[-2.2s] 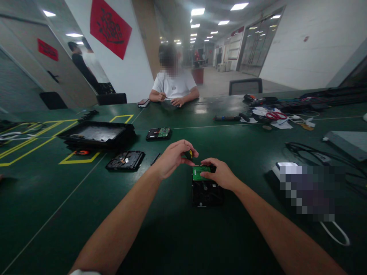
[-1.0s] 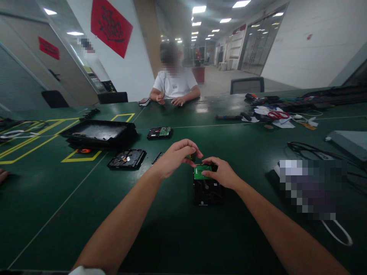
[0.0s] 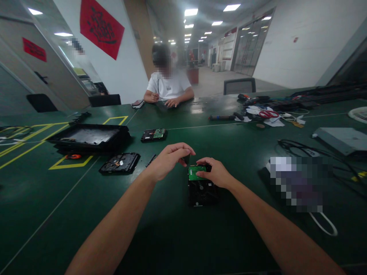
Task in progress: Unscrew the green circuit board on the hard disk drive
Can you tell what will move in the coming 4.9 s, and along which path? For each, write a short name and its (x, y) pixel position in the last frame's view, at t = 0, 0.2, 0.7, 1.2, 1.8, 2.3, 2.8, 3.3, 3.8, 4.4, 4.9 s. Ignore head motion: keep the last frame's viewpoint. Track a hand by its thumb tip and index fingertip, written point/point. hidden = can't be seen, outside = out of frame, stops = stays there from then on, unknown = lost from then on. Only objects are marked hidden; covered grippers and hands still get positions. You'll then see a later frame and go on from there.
black and yellow screwdriver: (186, 158) (186, 158) (186, 156) (184, 156) (188, 158) (186, 154) (182, 152) (183, 153) (183, 151) (182, 152) (182, 155)
left hand: (192, 150)/(194, 155) (191, 150)/(195, 153) (191, 149)/(193, 151) (190, 148)/(191, 149) (194, 150)/(196, 151) (191, 144)/(191, 147) (184, 143)/(186, 144) (188, 143)/(189, 146) (186, 142)/(186, 141) (185, 145)/(191, 146) (185, 145)/(191, 148)

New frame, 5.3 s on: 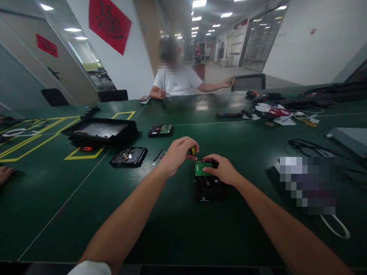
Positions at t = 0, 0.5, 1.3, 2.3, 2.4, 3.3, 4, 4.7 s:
left hand: (197, 142)/(199, 148) (197, 142)/(198, 144) (197, 143)/(201, 149) (199, 144)/(199, 144) (199, 144)/(198, 145) (198, 143)/(199, 144) (198, 141)/(200, 146) (196, 140)/(198, 140)

